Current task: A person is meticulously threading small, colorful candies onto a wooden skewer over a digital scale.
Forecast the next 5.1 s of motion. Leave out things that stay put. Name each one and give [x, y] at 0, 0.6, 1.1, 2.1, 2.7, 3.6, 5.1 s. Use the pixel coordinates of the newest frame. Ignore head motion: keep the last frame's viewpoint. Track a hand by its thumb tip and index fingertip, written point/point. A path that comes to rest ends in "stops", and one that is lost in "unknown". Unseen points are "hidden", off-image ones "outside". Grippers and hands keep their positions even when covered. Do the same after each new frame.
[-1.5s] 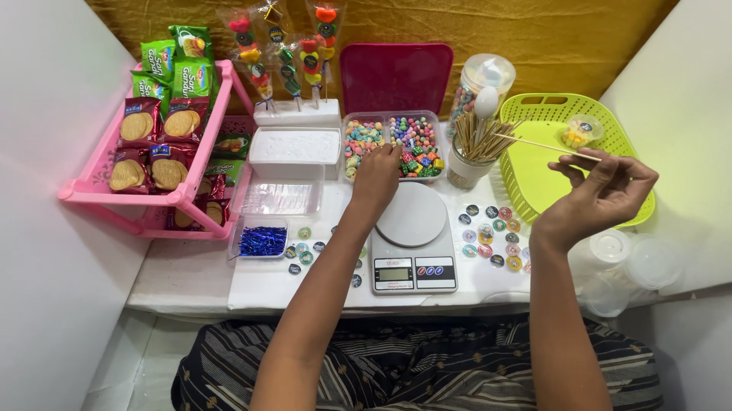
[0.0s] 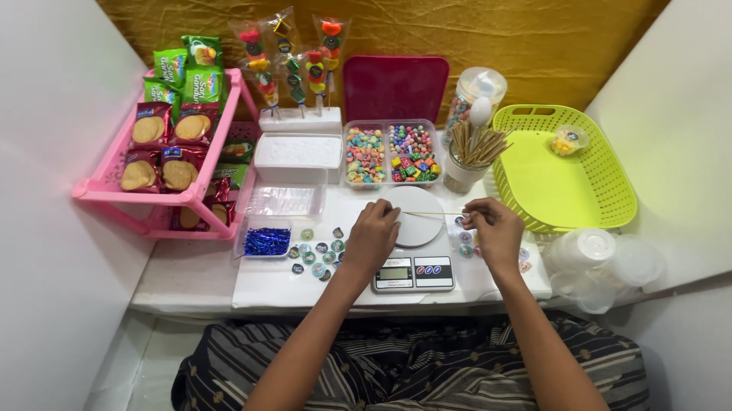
wooden skewer: [436, 213] [431, 219] [425, 219] [423, 220] [420, 222] [422, 225] [435, 224]
green dice-shaped candy: hidden [394, 222] [391, 220] [389, 220] [393, 221] [403, 223] [434, 221]
left hand: [397, 222]/[399, 211] [393, 225]/[398, 211] [386, 217]/[395, 211] [383, 215]/[391, 211] [389, 219]/[394, 213] [404, 230]/[406, 212] [402, 230]/[404, 213]
right hand: [474, 217]/[466, 209] [461, 222]/[455, 214] [455, 223]/[451, 217] [453, 223]/[449, 217] [447, 224]/[443, 219] [444, 226]/[440, 223] [463, 228]/[459, 221]

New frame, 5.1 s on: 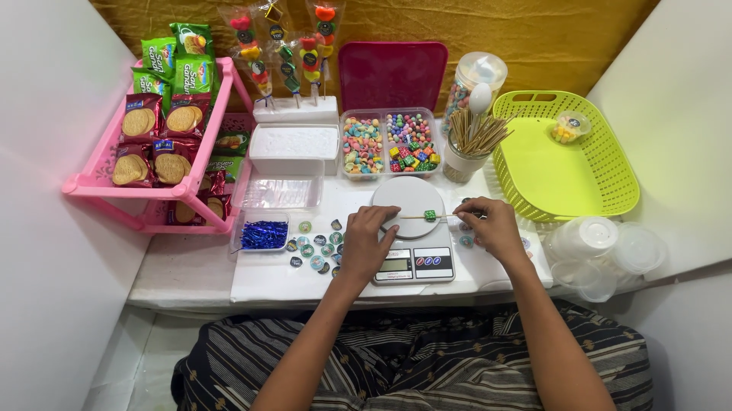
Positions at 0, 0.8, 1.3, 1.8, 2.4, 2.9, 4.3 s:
left hand: [398, 225]/[399, 207] [400, 154]/[411, 148] [395, 143]/[411, 147] [397, 147]/[409, 146] [395, 149]/[415, 149] [397, 150]/[414, 146] [396, 219]/[401, 208]

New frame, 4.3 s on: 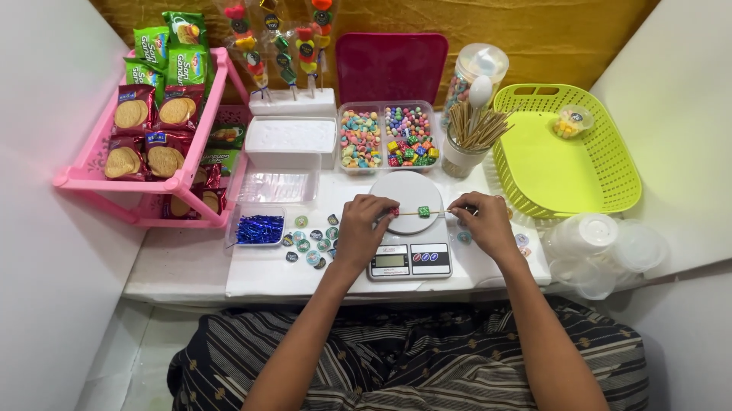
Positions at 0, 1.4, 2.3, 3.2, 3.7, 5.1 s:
green dice-shaped candy: [423, 211] [423, 210] [416, 213] stops
left hand: [393, 215]/[398, 203] [389, 208]/[395, 200] [393, 213]/[396, 200] [400, 217]/[402, 204] [401, 218]/[402, 203] [387, 151]/[397, 142]
right hand: [454, 215]/[450, 211] [456, 214]/[452, 210] [446, 215]/[442, 212] [438, 219]/[433, 213] stops

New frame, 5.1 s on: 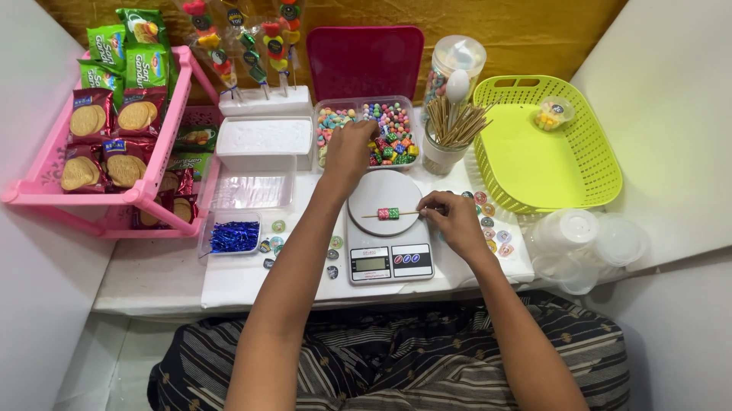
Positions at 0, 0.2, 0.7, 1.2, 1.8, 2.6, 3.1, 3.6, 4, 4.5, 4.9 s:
yellow dice-shaped candy: hidden hidden hidden hidden hidden [363, 213] [366, 215] [369, 216] [371, 217] [375, 215] [379, 214]
left hand: [366, 149]/[376, 139] [368, 141]/[377, 138] [366, 146]/[375, 142] [361, 154]/[368, 148] [361, 222]/[371, 208] [358, 213]/[365, 203] [363, 217]/[370, 202] [369, 220]/[375, 202] stops

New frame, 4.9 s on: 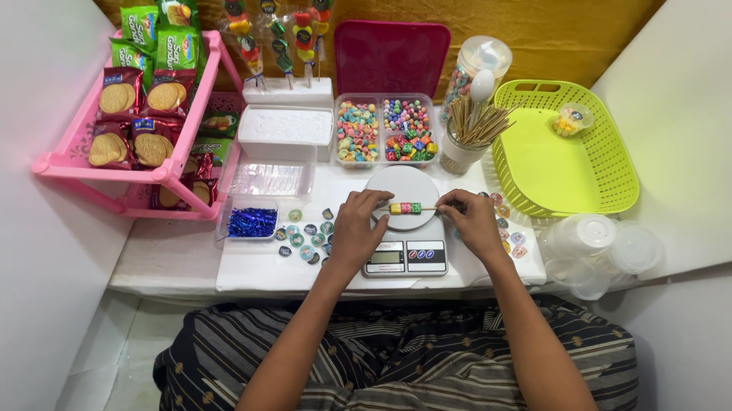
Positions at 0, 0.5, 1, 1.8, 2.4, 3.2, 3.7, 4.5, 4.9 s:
left hand: [387, 216]/[392, 195] [384, 209]/[390, 190] [414, 159]/[415, 149] [418, 135]/[417, 120] [392, 201]/[386, 196] [376, 203]/[383, 193] [377, 202]/[382, 194] [385, 210]/[388, 194] [385, 213]/[388, 193]

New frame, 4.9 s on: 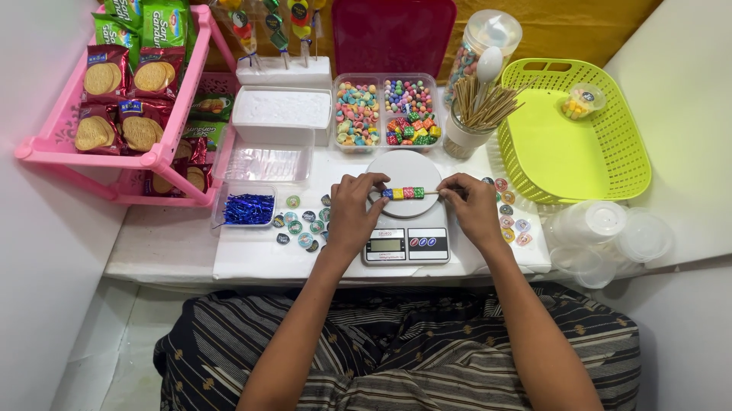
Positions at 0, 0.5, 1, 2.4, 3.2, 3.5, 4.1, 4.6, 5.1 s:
left hand: [386, 198]/[388, 178] [385, 201]/[390, 177] [385, 201]/[390, 179] [388, 205]/[391, 178] [386, 202]/[391, 179] [387, 202]/[390, 179] [397, 206]/[400, 179] [397, 205]/[400, 180] [403, 208]/[405, 179]

